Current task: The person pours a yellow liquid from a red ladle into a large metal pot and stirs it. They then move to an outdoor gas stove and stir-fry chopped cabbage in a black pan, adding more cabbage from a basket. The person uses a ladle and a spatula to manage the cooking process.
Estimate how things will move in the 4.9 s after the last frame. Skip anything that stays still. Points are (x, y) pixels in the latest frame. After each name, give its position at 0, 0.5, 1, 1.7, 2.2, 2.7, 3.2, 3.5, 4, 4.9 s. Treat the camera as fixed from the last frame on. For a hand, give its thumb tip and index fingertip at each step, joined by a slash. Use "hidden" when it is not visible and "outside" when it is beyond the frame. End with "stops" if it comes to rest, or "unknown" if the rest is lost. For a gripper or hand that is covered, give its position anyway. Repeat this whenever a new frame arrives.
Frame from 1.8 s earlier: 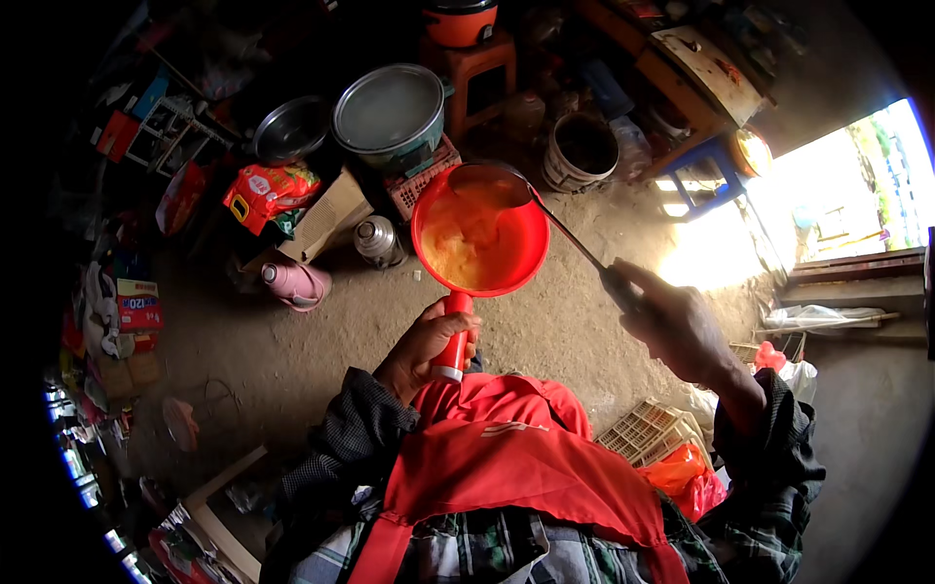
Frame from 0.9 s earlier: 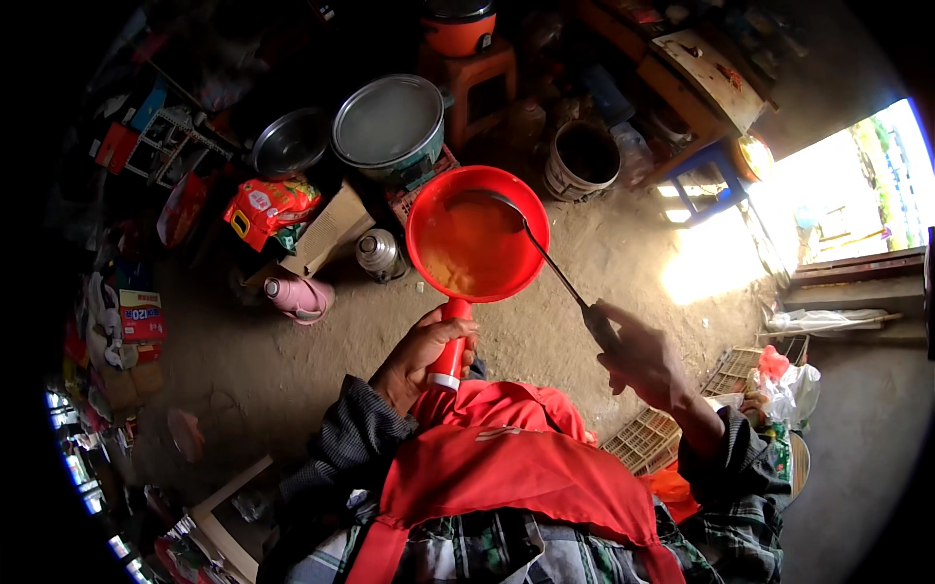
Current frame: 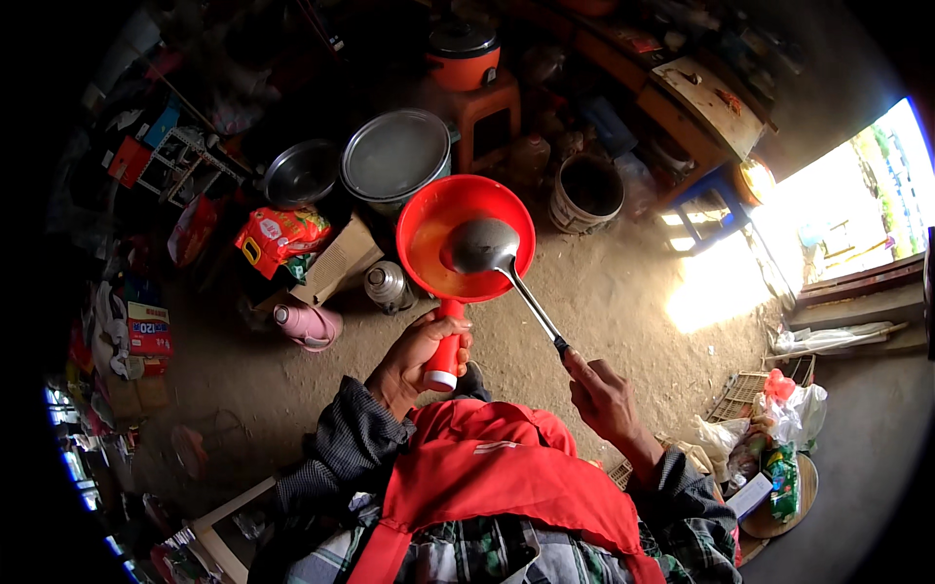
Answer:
red plastic water scoop: (462, 254) (455, 240) (471, 212) (461, 151) (431, 149) (396, 147) (373, 146) (376, 146) (367, 156) (353, 170)
metal ladle with black handle: (516, 282) (511, 224) (520, 219) (499, 113) (475, 135) (423, 89) (418, 124) (408, 130) (407, 121) (442, 129)
left hand: (464, 322)/(461, 319) (456, 310)/(453, 306) (474, 278)/(469, 276) (485, 203)/(482, 210) (448, 195)/(446, 203) (406, 188)/(406, 198) (380, 186)/(381, 197) (385, 184)/(385, 195) (384, 188)/(384, 196) (373, 201)/(367, 204)
right hand: (578, 385)/(573, 353) (576, 314)/(569, 261) (603, 246)/(583, 243) (585, 143)/(554, 110) (553, 126)/(533, 136) (502, 112)/(477, 82) (472, 133)/(468, 127) (467, 141)/(462, 134) (464, 148)/(455, 127) (459, 159)/(465, 154)

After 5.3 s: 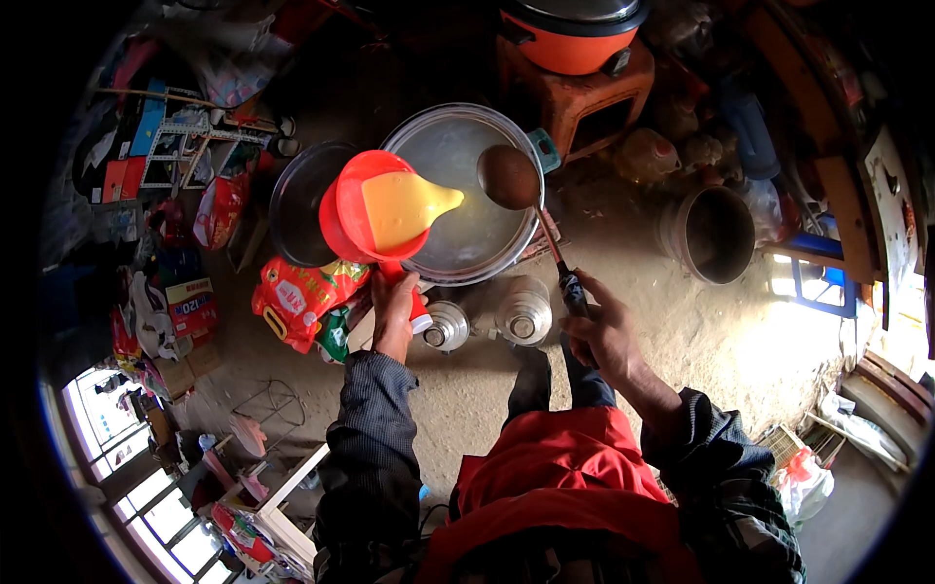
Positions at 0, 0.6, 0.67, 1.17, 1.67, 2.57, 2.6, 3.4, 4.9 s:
red plastic water scoop: (377, 219) (356, 190) (355, 193) (405, 199) (339, 213) (325, 296) (325, 299) (334, 305) (335, 311)
metal ladle with black handle: (544, 219) (545, 219) (543, 220) (533, 222) (496, 193) (539, 196) (539, 198) (463, 202) (540, 216)
left hand: (417, 275)/(402, 270) (396, 255)/(377, 246) (396, 260)/(375, 250) (405, 276)/(384, 264) (390, 283)/(366, 276) (372, 355)/(373, 355) (373, 356)/(374, 356) (381, 365)/(379, 361) (383, 370)/(382, 368)
right hand: (565, 325)/(576, 275) (565, 318)/(577, 272) (564, 318)/(576, 272) (558, 327)/(570, 272) (549, 270)/(535, 221) (546, 211)/(543, 200) (546, 212)/(545, 205) (515, 206)/(517, 215) (556, 220)/(558, 224)

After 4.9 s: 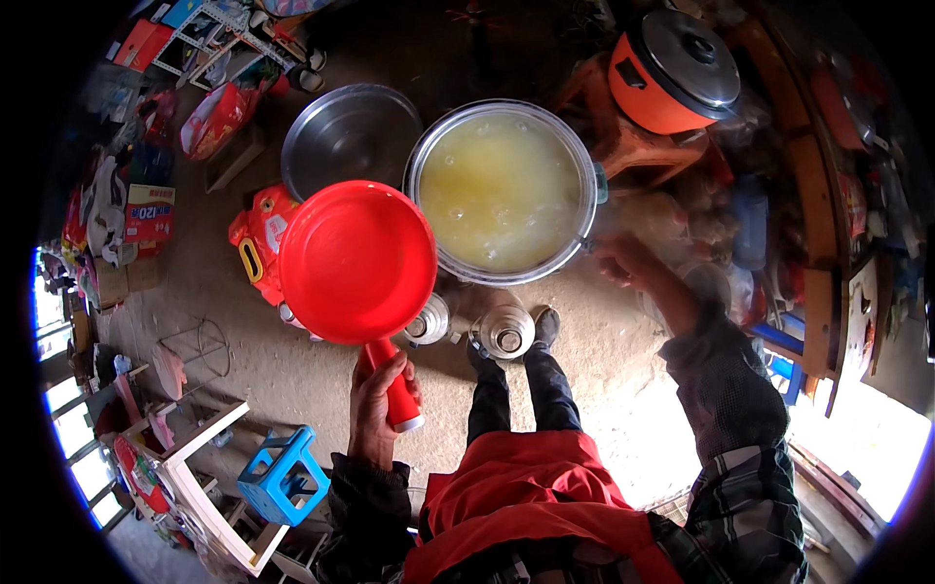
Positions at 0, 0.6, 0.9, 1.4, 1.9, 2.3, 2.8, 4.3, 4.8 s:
red plastic water scoop: (359, 270) (362, 266) (369, 260) (390, 245) (410, 239) (445, 223) (499, 222) (431, 209) (441, 192)
metal ladle with black handle: (583, 242) (542, 219) (566, 176) (582, 208) (559, 248) (564, 224) (580, 196) (602, 208) (542, 198)
left hand: (402, 354)/(394, 351) (405, 352)/(398, 350) (409, 346)/(403, 345) (420, 323)/(417, 323) (437, 310)/(431, 311) (464, 284)/(463, 288) (497, 269)/(512, 283) (446, 278)/(436, 282) (437, 264)/(424, 257)
right hand: (597, 251)/(597, 255) (596, 254)/(589, 258) (607, 250)/(604, 223) (611, 290)/(619, 256) (625, 299)/(607, 290) (651, 310)/(621, 288) (639, 318)/(638, 271) (636, 319)/(638, 281) (598, 288)/(591, 246)

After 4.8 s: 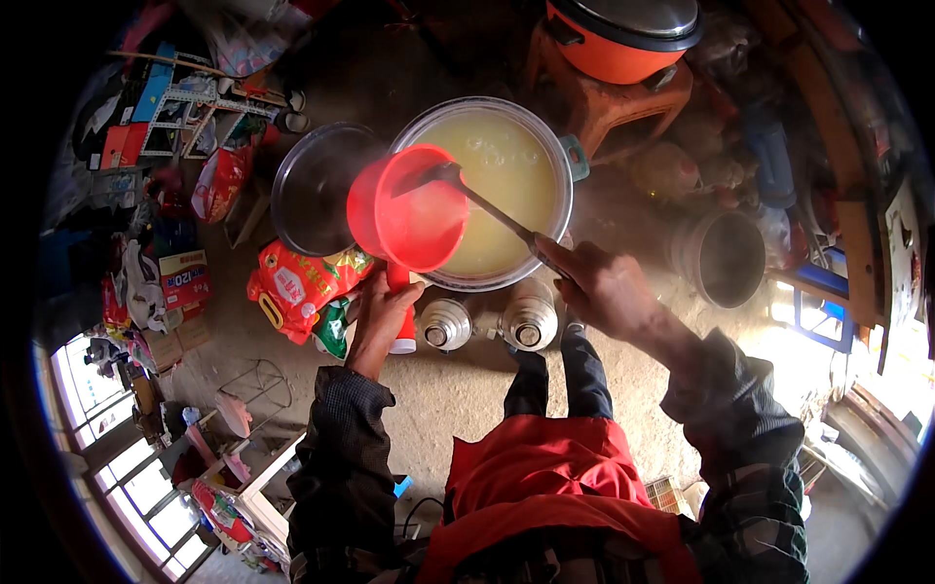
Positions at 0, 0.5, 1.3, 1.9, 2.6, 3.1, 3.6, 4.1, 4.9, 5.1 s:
red plastic water scoop: (406, 216) (424, 207) (436, 207) (433, 208) (406, 199) (390, 199) (309, 303) (304, 357) (307, 367) (310, 365)
metal ladle with black handle: (485, 204) (477, 245) (497, 234) (513, 227) (569, 243) (549, 259) (538, 268) (490, 238) (535, 197) (556, 219)
left hand: (417, 286)/(407, 281) (440, 279)/(432, 270) (460, 282)/(459, 269) (457, 284)/(459, 271) (432, 281)/(408, 262) (420, 289)/(396, 269) (357, 373)/(358, 358) (350, 417)/(354, 399) (349, 427)/(359, 408) (350, 425)/(361, 406)
right hand: (570, 283)/(547, 243) (549, 333)/(541, 299) (561, 322)/(555, 279) (594, 335)/(579, 276) (636, 345)/(629, 296) (610, 315)/(596, 286) (571, 298)/(553, 275) (534, 268)/(513, 247) (555, 225)/(551, 201) (565, 236)/(565, 232)

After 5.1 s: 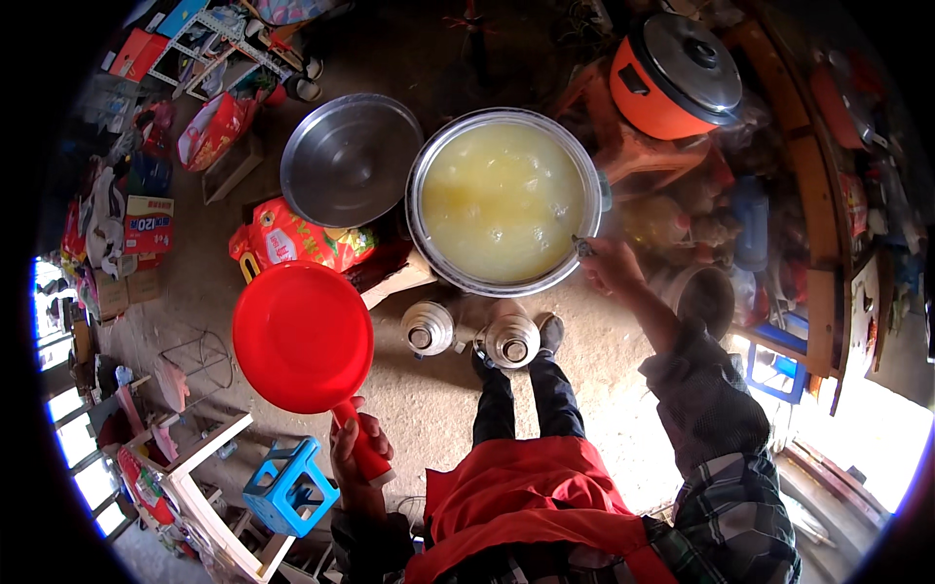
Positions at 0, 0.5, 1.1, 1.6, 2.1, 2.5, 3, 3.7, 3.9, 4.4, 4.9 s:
red plastic water scoop: (305, 343) (308, 343) (308, 348) (315, 351) (318, 352) (313, 354) (305, 352) (300, 351) (298, 347) (307, 315) (389, 244)
metal ladle with black handle: (579, 242) (549, 237) (548, 160) (542, 160) (572, 185) (595, 229) (562, 265) (570, 212) (577, 199) (538, 239) (573, 245)
left hand: (345, 419)/(356, 399) (353, 421)/(360, 401) (353, 426)/(362, 404) (360, 429)/(368, 408) (365, 430)/(372, 409) (359, 432)/(366, 412) (349, 431)/(359, 411) (346, 433)/(357, 414) (342, 434)/(353, 411) (334, 409)/(350, 387) (413, 350)/(400, 335)
right hand: (586, 260)/(584, 256) (602, 265)/(600, 269) (600, 226)/(596, 194) (591, 208)/(573, 183) (599, 221)/(589, 203) (606, 248)/(602, 244) (596, 269)/(597, 277) (618, 258)/(606, 246) (616, 270)/(613, 238) (575, 329)/(570, 286) (580, 365)/(597, 315)

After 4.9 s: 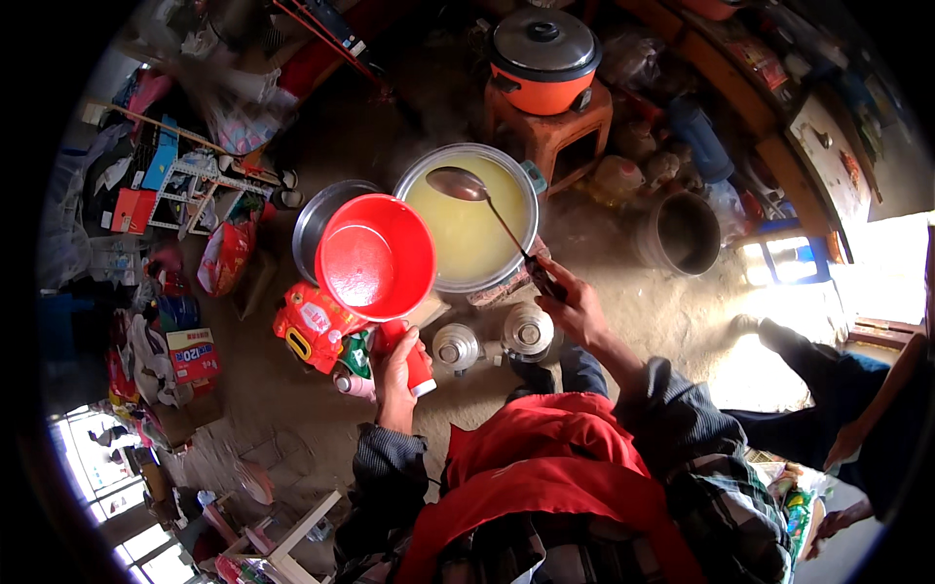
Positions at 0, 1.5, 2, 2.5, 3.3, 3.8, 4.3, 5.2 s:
red plastic water scoop: (375, 264) (745, 282) (843, 345) (871, 321) (896, 277) (906, 237) (892, 195) (875, 139)
metal ladle with black handle: (498, 218) (795, 359) (879, 390) (891, 365) (918, 303) (926, 253) (916, 200) (898, 129)
left hand: (414, 330)/(406, 325) (719, 311)/(716, 327) (831, 351)/(822, 348) (862, 327)/(857, 330) (893, 290)/(887, 288) (905, 249)/(900, 250) (893, 216)/(889, 217) (879, 153)/(878, 156)
right hand: (545, 301)/(543, 260) (779, 420)/(777, 403) (858, 420)/(857, 415) (880, 390)/(876, 388) (914, 327)/(911, 321) (924, 276)/(922, 271) (918, 225)/(915, 218) (902, 147)/(900, 144)

